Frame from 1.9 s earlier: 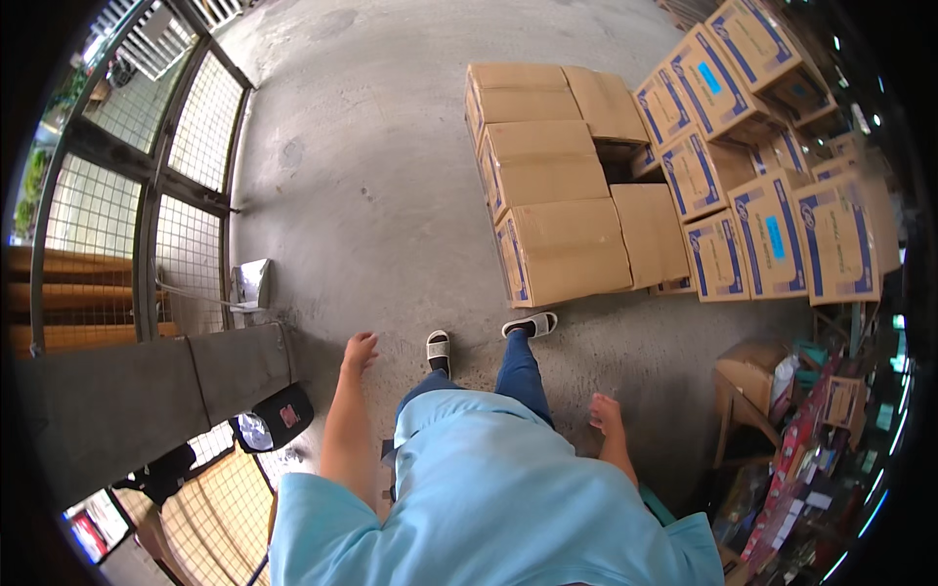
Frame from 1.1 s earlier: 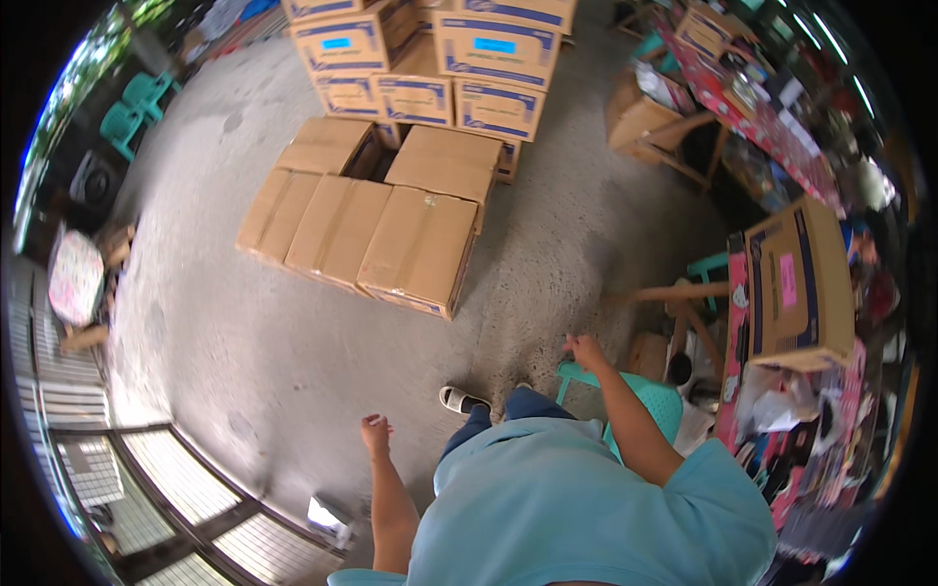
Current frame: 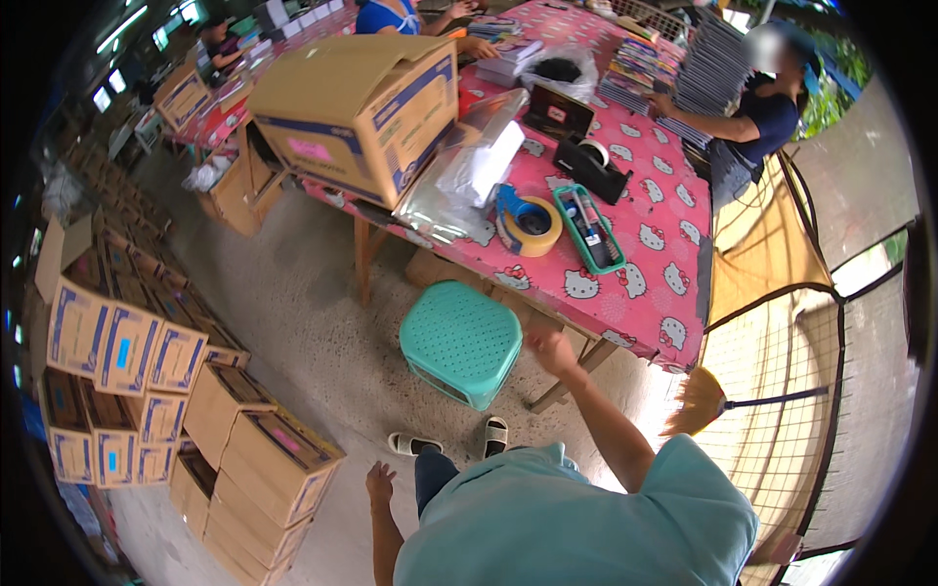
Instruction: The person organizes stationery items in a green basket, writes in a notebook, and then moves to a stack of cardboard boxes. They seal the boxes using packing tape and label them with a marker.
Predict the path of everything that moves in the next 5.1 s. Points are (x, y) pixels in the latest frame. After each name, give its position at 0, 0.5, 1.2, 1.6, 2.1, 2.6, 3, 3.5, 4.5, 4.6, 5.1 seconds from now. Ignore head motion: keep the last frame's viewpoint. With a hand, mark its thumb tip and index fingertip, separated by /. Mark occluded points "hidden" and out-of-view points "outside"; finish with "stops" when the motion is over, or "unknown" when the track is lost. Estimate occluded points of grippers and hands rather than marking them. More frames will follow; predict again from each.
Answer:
blue packing tape dispenser: (526, 221) (534, 219) (631, 379) (636, 400) (643, 379) (640, 382) (637, 381) (652, 382) (676, 305) (676, 304) (668, 305)
left hand: (377, 464)/(375, 454) (409, 319)/(394, 284) (568, 199)/(579, 185) (580, 210)/(588, 211) (579, 193)/(587, 197) (580, 179)/(584, 181) (585, 200)/(594, 207) (574, 209)/(595, 208) (580, 218)/(589, 190) (585, 218)/(589, 188) (567, 246)/(559, 237)
right hand: (527, 344)/(527, 333) (507, 236)/(514, 196) (641, 396)/(663, 376) (647, 414)/(666, 404) (655, 393)/(674, 381) (652, 395)/(668, 384) (652, 394)/(668, 381) (668, 394)/(684, 382) (651, 323)/(680, 285) (650, 319)/(676, 281) (639, 319)/(660, 276)

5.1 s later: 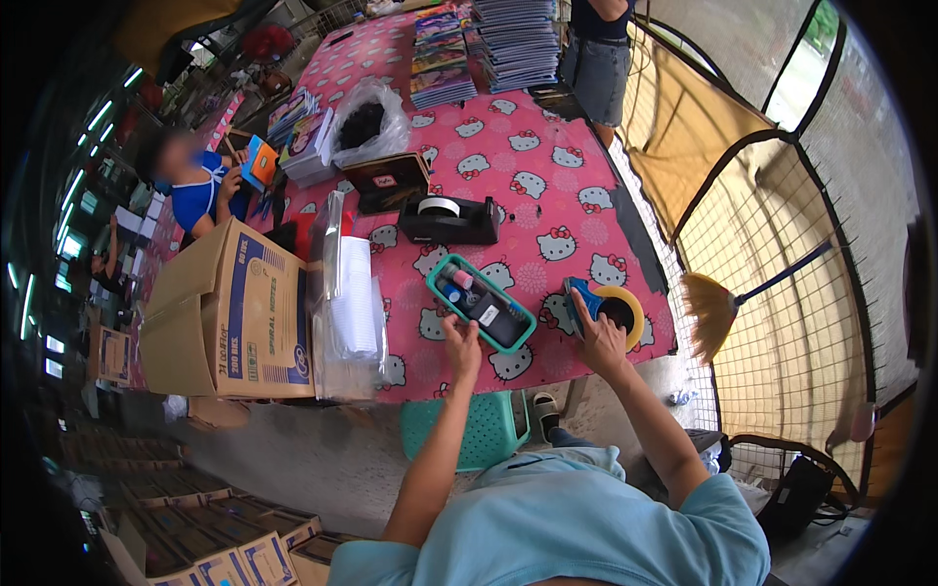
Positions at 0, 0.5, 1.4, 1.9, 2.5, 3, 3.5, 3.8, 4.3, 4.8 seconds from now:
green plastic basket: (481, 303) (453, 326) stops
flat black case with white label: (495, 321) (456, 347) (365, 436) (457, 387) (518, 377) (454, 332) (455, 345) (459, 354) (459, 361) (456, 350)
blue and pink pen: hidden hidden (475, 306) (498, 357) (538, 336) (465, 302) (460, 309) (462, 313) (464, 337) hidden
small pink bottle: (460, 277) (460, 277) (460, 277) (460, 277) (460, 277) (460, 277) (460, 277) (460, 277) (460, 277) (448, 294)
left hand: (471, 321)/(458, 315) (453, 348)/(436, 323) (345, 418)/(347, 411) (453, 365)/(444, 356) (458, 328)/(453, 311) (449, 324)/(436, 307) (464, 368)/(445, 341) (462, 362)/(447, 342) (458, 359)/(447, 344) (479, 358)/(442, 329)
right hand: (584, 343)/(578, 291) (580, 340)/(578, 289) (482, 317)/(487, 296) (480, 377)/(482, 363) (530, 372)/(542, 341) (472, 332)/(477, 311) (469, 336)/(475, 315) (469, 343)/(475, 318) (471, 358)/(473, 327) (455, 296)/(459, 282)

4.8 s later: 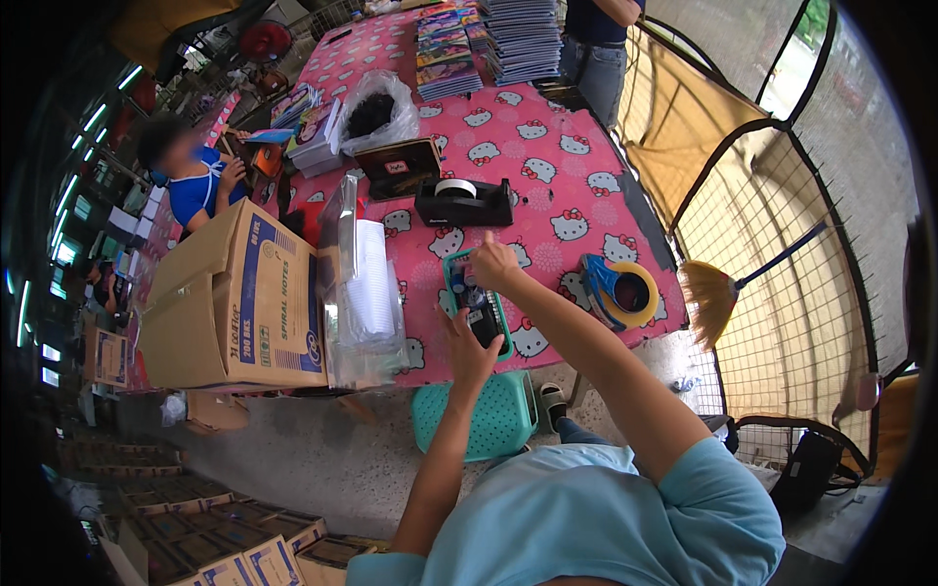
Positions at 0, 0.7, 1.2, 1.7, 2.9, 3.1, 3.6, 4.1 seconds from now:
blue and pink pen: hidden hidden hidden hidden (472, 280) (513, 280) (509, 303) (480, 297)
small pink bottle: (471, 272) (452, 268) (451, 267) (449, 265) (461, 264) (463, 263) hidden hidden
left hand: (501, 336)/(465, 308) (499, 338)/(459, 311) (497, 334)/(463, 300) (497, 330)/(471, 298) (454, 263)/(451, 268) (461, 265)/(464, 263) (454, 286)/(463, 276) (455, 285)/(463, 274)
right hand: (473, 277)/(476, 264) (478, 288)/(459, 279) (478, 287)/(473, 277) (498, 290)/(492, 266) (481, 299)/(482, 279) (513, 300)/(519, 295) (514, 320)/(524, 317) (492, 314)/(498, 308)

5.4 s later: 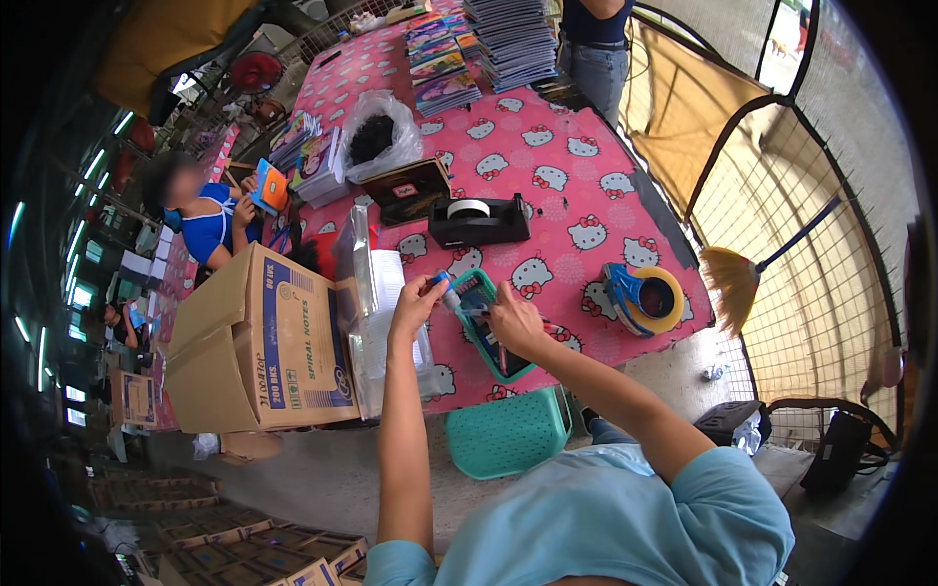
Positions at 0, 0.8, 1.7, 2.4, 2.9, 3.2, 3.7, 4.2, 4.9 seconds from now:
blue and pink pen: hidden (525, 335) (529, 296) (533, 301) (500, 317) (505, 333) (505, 316) hidden hidden
blue glue stick: (440, 281) (480, 308) (483, 306) (483, 306) (483, 306) (483, 306) (483, 306) hidden hidden
left hand: (445, 281)/(445, 283) (469, 298)/(471, 289) (520, 337)/(491, 318) (503, 325)/(492, 313) (503, 349)/(471, 332) (501, 339)/(472, 324) (495, 340)/(480, 344) (486, 341)/(473, 343) (493, 332)/(453, 330)
right hand: (492, 321)/(501, 316) (538, 349)/(548, 344) (527, 306)/(524, 299) (525, 311)/(530, 307) (507, 318)/(513, 317) (505, 330)/(513, 333) (506, 304)/(504, 295) (541, 294)/(542, 275) (624, 320)/(628, 270)

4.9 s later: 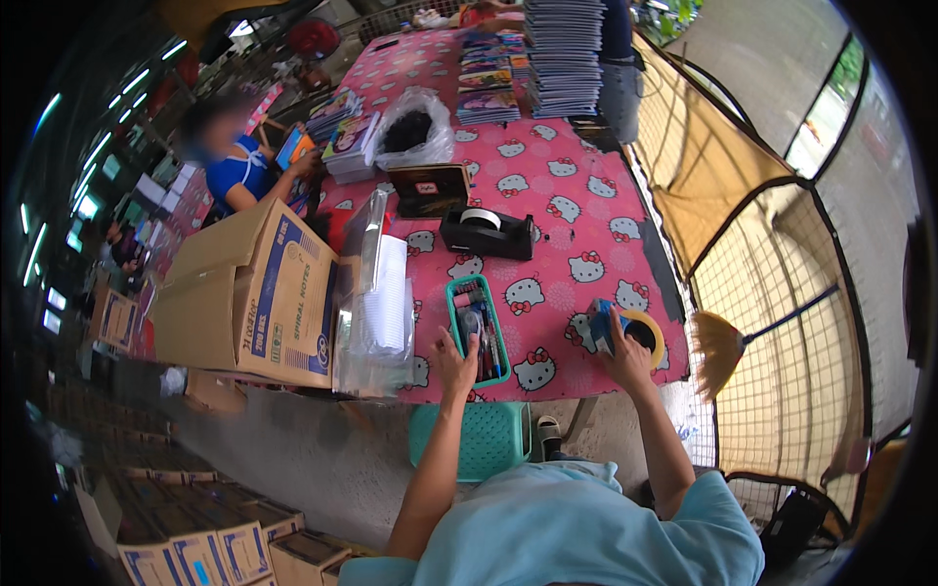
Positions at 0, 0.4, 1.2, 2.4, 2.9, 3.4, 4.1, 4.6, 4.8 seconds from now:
blue packing tape dispenser: (626, 333) (605, 334) (535, 380) hidden (157, 369) (163, 260) (176, 227) stops
green plastic basket: (478, 331) (478, 332) (444, 430) (240, 490) (161, 380) (157, 269) (174, 243) stops
left hand: (477, 338)/(439, 328) (491, 345)/(442, 322) (440, 435)/(435, 425) (226, 522)/(216, 527) (223, 512)/(221, 513) (126, 378)/(122, 379) (140, 301)/(139, 304) (161, 288)/(155, 282) (161, 299)/(156, 291)
right hand: (602, 356)/(617, 310) (602, 346)/(619, 305) (547, 394)/(537, 382) (247, 482)/(249, 470) (168, 377)/(173, 370) (165, 264)/(170, 257) (183, 235)/(181, 231) (186, 241)/(180, 237) (181, 232)/(180, 225)

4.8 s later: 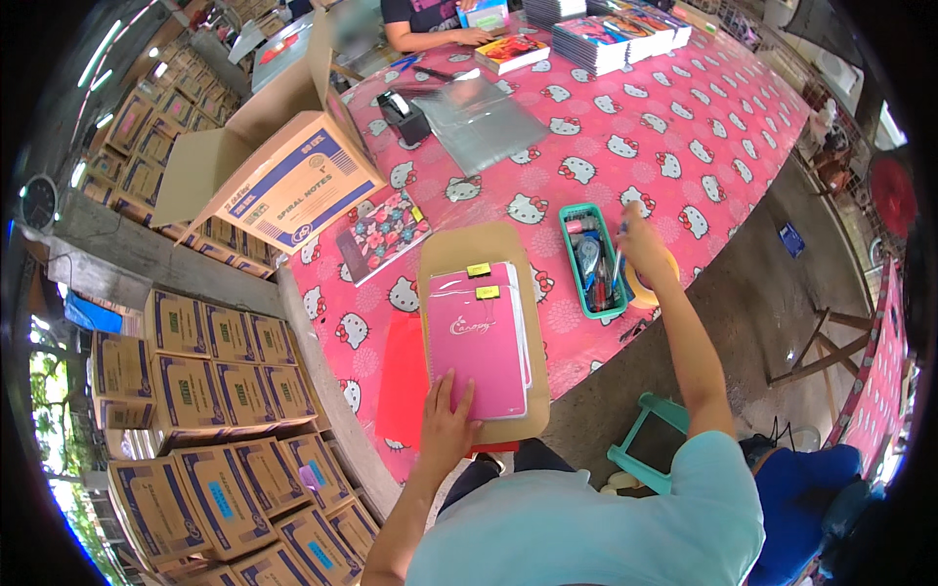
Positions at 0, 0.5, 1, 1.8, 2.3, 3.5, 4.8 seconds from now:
blue and pink pen: (621, 246) (644, 356) (567, 387) (574, 398) (693, 435) (679, 414) (667, 391)
large pink spiral notebook: (476, 352) (475, 341) (442, 350) (494, 353) (664, 380) (630, 364) (616, 339)
small pink notebook with glossy cover: (476, 272) (476, 272) (476, 272) (477, 304) (478, 323) (476, 337) (446, 331)
left hand: (479, 426)/(471, 382) (451, 409)/(456, 397) (412, 407)/(407, 387) (454, 430)/(458, 405) (473, 381)/(471, 362) (460, 396)/(470, 372) (409, 376)/(423, 373)
right hand: (619, 235)/(626, 211) (648, 331)/(632, 314) (542, 389)/(552, 385) (542, 403)/(536, 390) (673, 435)/(664, 417) (656, 415)/(647, 397) (635, 390)/(628, 376)

